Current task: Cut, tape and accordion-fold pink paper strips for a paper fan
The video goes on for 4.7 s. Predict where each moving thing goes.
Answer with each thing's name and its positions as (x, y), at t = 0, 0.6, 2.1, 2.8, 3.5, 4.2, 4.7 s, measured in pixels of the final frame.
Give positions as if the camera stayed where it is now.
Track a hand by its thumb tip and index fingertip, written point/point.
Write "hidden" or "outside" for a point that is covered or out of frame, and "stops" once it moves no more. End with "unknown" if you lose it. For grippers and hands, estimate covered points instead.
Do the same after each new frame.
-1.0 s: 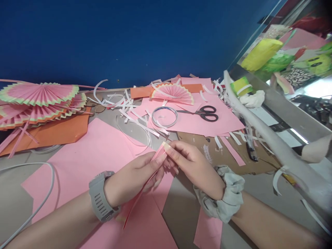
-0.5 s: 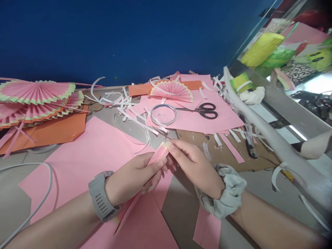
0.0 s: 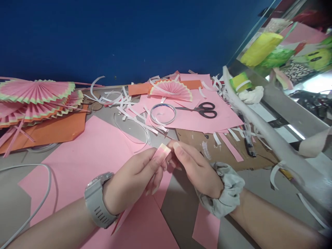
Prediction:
accordion-folded pink paper with yellow edges: (159, 158) (158, 158) (160, 155) (162, 152) (164, 150) (165, 148) (167, 146)
left hand: (163, 152)/(165, 170) (166, 155)/(163, 173) (165, 157)/(164, 175) (166, 160)/(165, 174) (164, 156)/(165, 174) (164, 157)/(168, 170) (166, 159)/(161, 176)
right hand: (173, 144)/(169, 163) (164, 152)/(168, 166) (172, 136)/(179, 150) (175, 132)/(179, 145) (163, 145)/(170, 156) (166, 142)/(175, 155) (164, 146)/(168, 161)

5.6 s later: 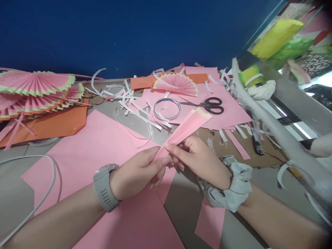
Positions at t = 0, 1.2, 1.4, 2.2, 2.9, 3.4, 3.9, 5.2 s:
accordion-folded pink paper with yellow edges: (174, 141) (178, 138) (178, 138) (178, 137) (180, 138) (178, 145) (177, 147) (181, 145)
left hand: (171, 155)/(169, 168) (169, 154)/(170, 166) (168, 154)/(169, 166) (169, 151)/(171, 171) (172, 156)/(167, 174) (173, 161)/(167, 178) (173, 162)/(167, 180) (172, 163)/(167, 180)
right hand: (165, 144)/(173, 157) (166, 146)/(173, 159) (166, 145)/(174, 159) (166, 146)/(172, 158) (170, 141)/(179, 150) (193, 115)/(203, 129) (194, 118)/(206, 133) (199, 116)/(211, 130)

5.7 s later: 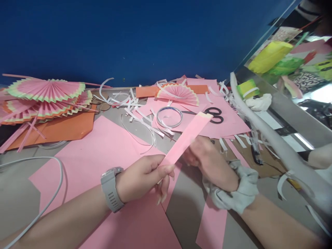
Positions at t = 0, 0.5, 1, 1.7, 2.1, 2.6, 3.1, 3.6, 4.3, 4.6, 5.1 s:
accordion-folded pink paper with yellow edges: (183, 143) (194, 137) (192, 137) (202, 136) (198, 135) (211, 132) (207, 137) (192, 142) (188, 146) (179, 132) (166, 127)
left hand: (173, 165)/(172, 178) (174, 161)/(175, 181) (173, 160)/(172, 181) (169, 156)/(167, 176) (168, 155)/(164, 180) (171, 159)/(172, 180) (177, 168)/(176, 185) (176, 167)/(172, 184) (174, 167)/(169, 183) (155, 141)/(152, 157) (135, 124)/(136, 137)
right hand: (188, 137)/(190, 154) (180, 143)/(192, 160) (179, 143)/(187, 158) (182, 145)/(190, 163) (179, 143)/(189, 161) (168, 157)/(177, 172) (169, 164)/(179, 176) (191, 132)/(199, 147) (209, 118)/(214, 132) (203, 119)/(210, 133) (194, 124)/(194, 139)

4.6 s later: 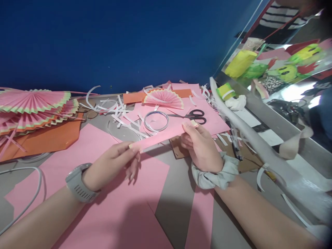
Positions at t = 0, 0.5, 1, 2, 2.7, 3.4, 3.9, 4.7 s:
accordion-folded pink paper with yellow edges: (162, 136) (150, 132) (151, 126) (138, 133) (137, 146) (135, 151) (139, 153) (140, 154)
left hand: (140, 147)/(138, 162) (120, 131)/(122, 144) (117, 129)/(120, 143) (93, 123)/(112, 129) (147, 149)/(150, 162) (154, 160)/(155, 163) (157, 163)/(160, 164) (149, 156)/(157, 148)
right hand: (183, 122)/(191, 135) (175, 128)/(176, 141) (189, 120)/(175, 129) (166, 146)/(167, 144) (157, 160)/(156, 154) (161, 154)/(160, 157) (158, 160)/(154, 157) (155, 160)/(156, 149)

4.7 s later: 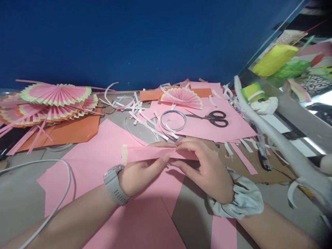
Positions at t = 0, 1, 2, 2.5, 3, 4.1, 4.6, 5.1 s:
accordion-folded pink paper with yellow edges: (160, 153) (160, 147) (162, 146) (162, 148) (163, 145) (169, 150) (168, 147) (168, 146)
left hand: (171, 155)/(178, 147) (164, 142)/(163, 151) (173, 156)/(169, 155) (169, 156)/(173, 164) (173, 157)/(167, 165) (175, 159)/(170, 168) (174, 158)/(167, 169) (171, 156)/(165, 168)
right hand: (175, 160)/(177, 148) (178, 154)/(169, 156) (174, 161)/(174, 159) (170, 164)/(174, 155) (183, 150)/(181, 155) (176, 162)/(172, 163) (175, 160)/(181, 164) (176, 156)/(177, 157)

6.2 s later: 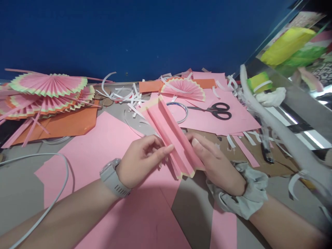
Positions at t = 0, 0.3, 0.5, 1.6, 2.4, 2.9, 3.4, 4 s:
accordion-folded pink paper with yellow edges: (173, 138) (166, 138) (166, 138) (159, 143) (156, 138) (154, 142) stops
left hand: (174, 147)/(167, 155) (177, 153)/(171, 161) (173, 148)/(168, 161) (170, 148)/(184, 147) (160, 131)/(169, 132) (168, 138)/(174, 138) (165, 136)/(174, 141) (171, 142)/(170, 147)
right hand: (188, 141)/(181, 150) (174, 154)/(177, 154) (174, 155)/(175, 153) (177, 150)/(178, 146) (186, 147)/(185, 143) (181, 144)/(183, 147) (181, 146)/(183, 146) (175, 150)/(177, 154)

